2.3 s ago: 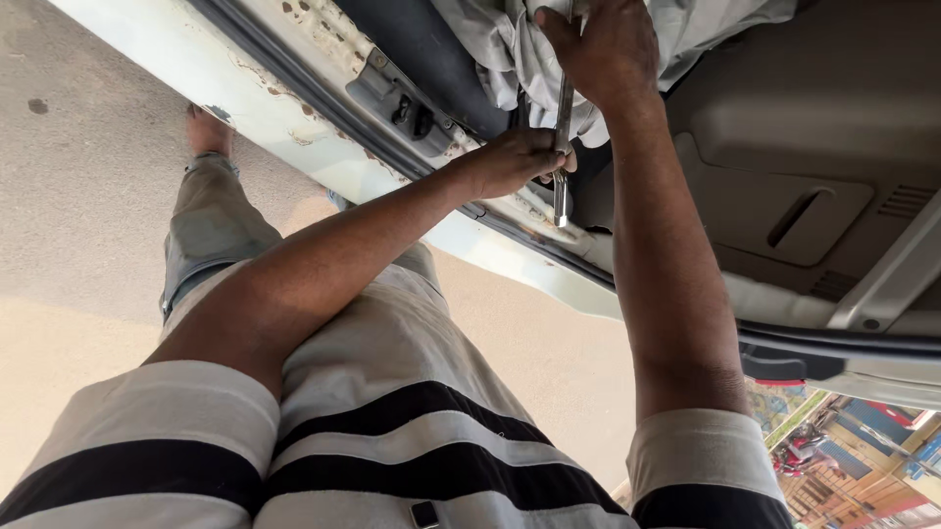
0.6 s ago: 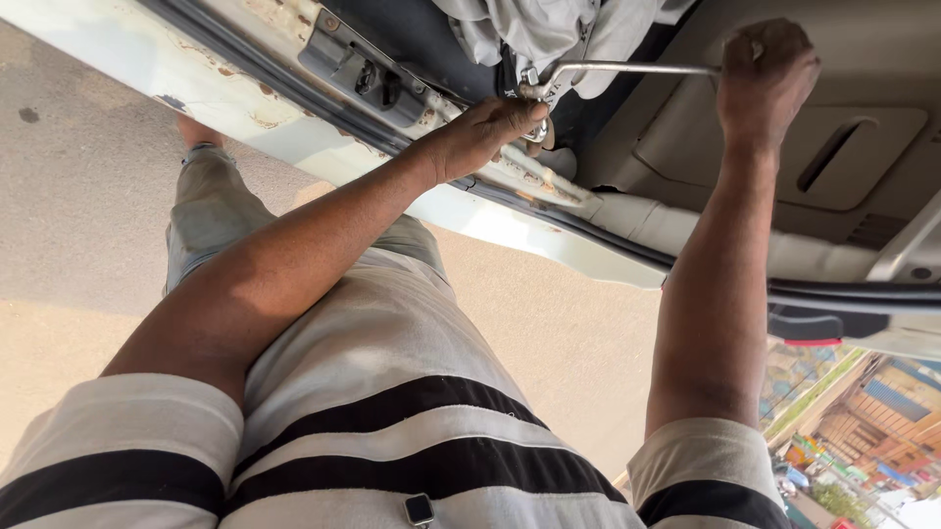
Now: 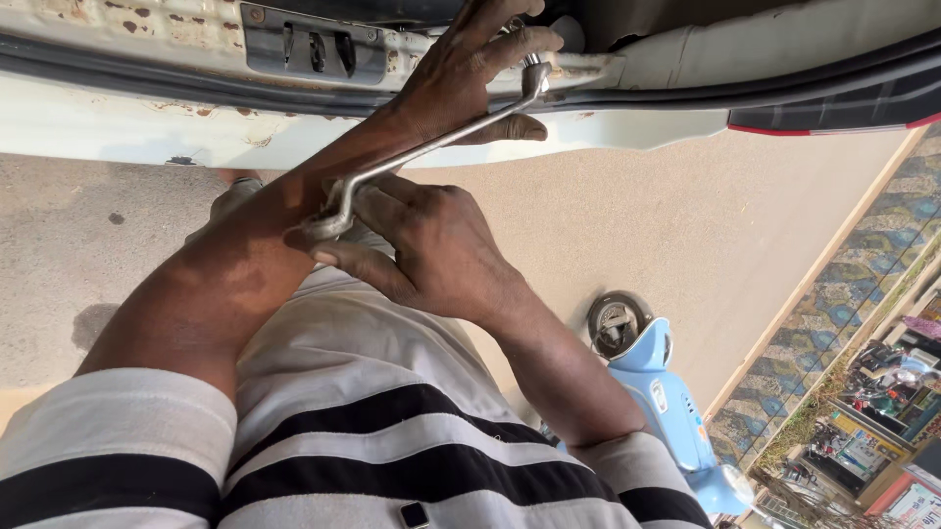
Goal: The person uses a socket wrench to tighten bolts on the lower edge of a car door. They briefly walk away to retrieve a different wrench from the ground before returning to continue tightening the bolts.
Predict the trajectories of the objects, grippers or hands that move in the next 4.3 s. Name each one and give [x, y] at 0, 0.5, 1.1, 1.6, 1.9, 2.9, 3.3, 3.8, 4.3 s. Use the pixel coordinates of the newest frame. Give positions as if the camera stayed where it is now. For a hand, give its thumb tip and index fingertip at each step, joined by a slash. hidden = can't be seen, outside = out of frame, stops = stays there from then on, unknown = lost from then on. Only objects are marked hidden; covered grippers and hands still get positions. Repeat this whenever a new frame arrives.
long offset ring spanner: [434, 144] outside [452, 170] outside outside outside [563, 37] [382, 157] outside
chrome L-shaped socket wrench: [526, 50] [469, 32] [523, 54] [495, 23] [491, 4] [479, 31] [467, 30] [480, 66] [456, 37]
left hand: [541, 134]/[554, 46] outside/[493, 17] [524, 157]/[542, 33] outside/[521, 1] outside/[499, 35] outside [459, 12]/[467, 51] [478, 152]/[465, 37] outside/[474, 28]
right hand: [344, 262]/[355, 205] outside [379, 286]/[384, 263] outside outside outside [626, 83]/[629, 114] [262, 242]/[287, 219] outside

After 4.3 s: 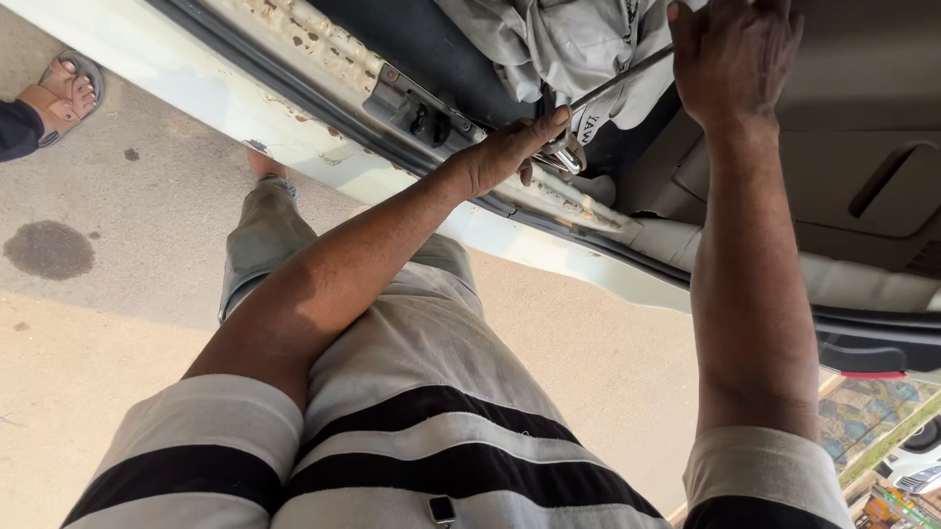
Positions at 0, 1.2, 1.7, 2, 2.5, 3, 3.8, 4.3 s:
long offset ring spanner: [632, 71] [590, 66] [586, 248] [490, 225] [606, 172] [673, 141] [503, 209] hidden
chrome L-shaped socket wrench: [559, 159] [566, 166] [582, 164] [580, 178] [577, 159] [576, 159] [581, 189] [572, 151]
left hand: [554, 122]/[569, 157] [569, 120]/[578, 164] [545, 209]/[579, 158] [539, 256]/[592, 157] [560, 211]/[570, 149] [565, 188]/[578, 176] [557, 253]/[595, 171] [576, 168]/[570, 182]
right hand: [702, 55]/[726, 60] outside/[661, 6] [564, 315]/[547, 330] [369, 243]/[398, 258] [326, 191]/[290, 140] [788, 132]/[758, 157] [342, 181]/[371, 162] unknown

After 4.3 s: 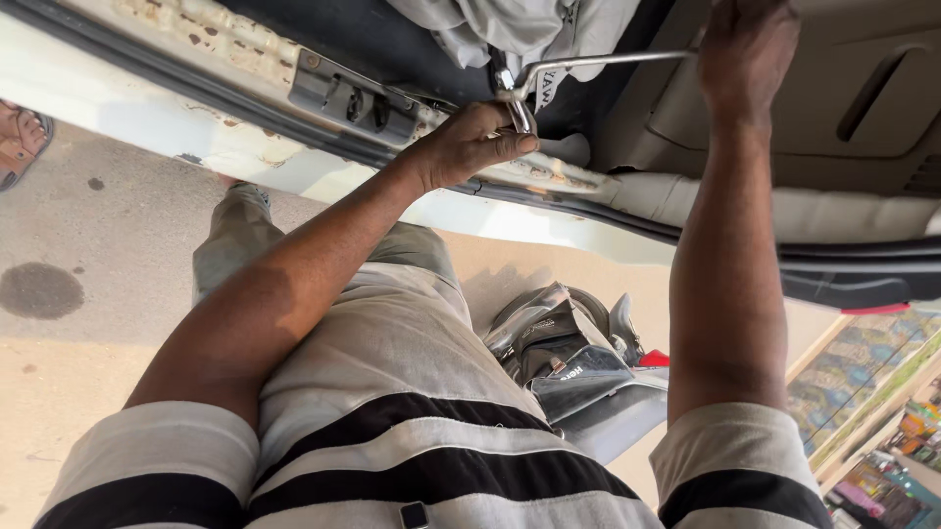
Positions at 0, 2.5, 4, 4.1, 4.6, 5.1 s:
long offset ring spanner: hidden hidden [564, 104] [551, 160] [417, 175] hidden
chrome L-shaped socket wrench: [519, 115] [533, 91] [449, 107] [469, 114] [489, 129] [472, 94]
left hand: [522, 132]/[525, 148] [472, 154]/[472, 150] [706, 174]/[702, 164] [638, 265]/[635, 253] [386, 185]/[370, 180] unknown

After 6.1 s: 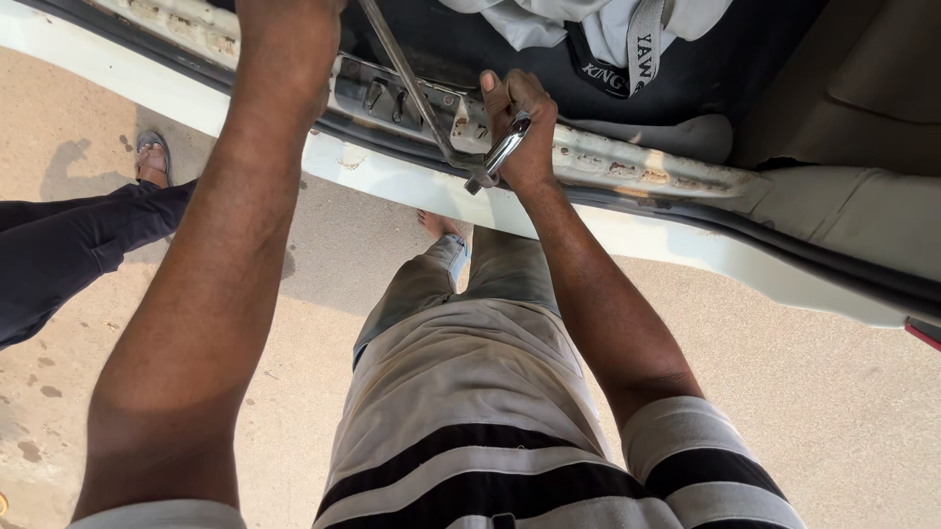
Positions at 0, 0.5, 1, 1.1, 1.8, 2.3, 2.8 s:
long offset ring spanner: hidden [487, 30] [444, 44] stops
chrome L-shaped socket wrench: [506, 147] [482, 175] [486, 166] [515, 173] [526, 106] [534, 97] [542, 85]
right hand: [478, 75]/[512, 115] [471, 96]/[499, 134] [499, 225]/[487, 162] [510, 214]/[520, 164] outside [527, 84]/[594, 71] [574, 38]/outside

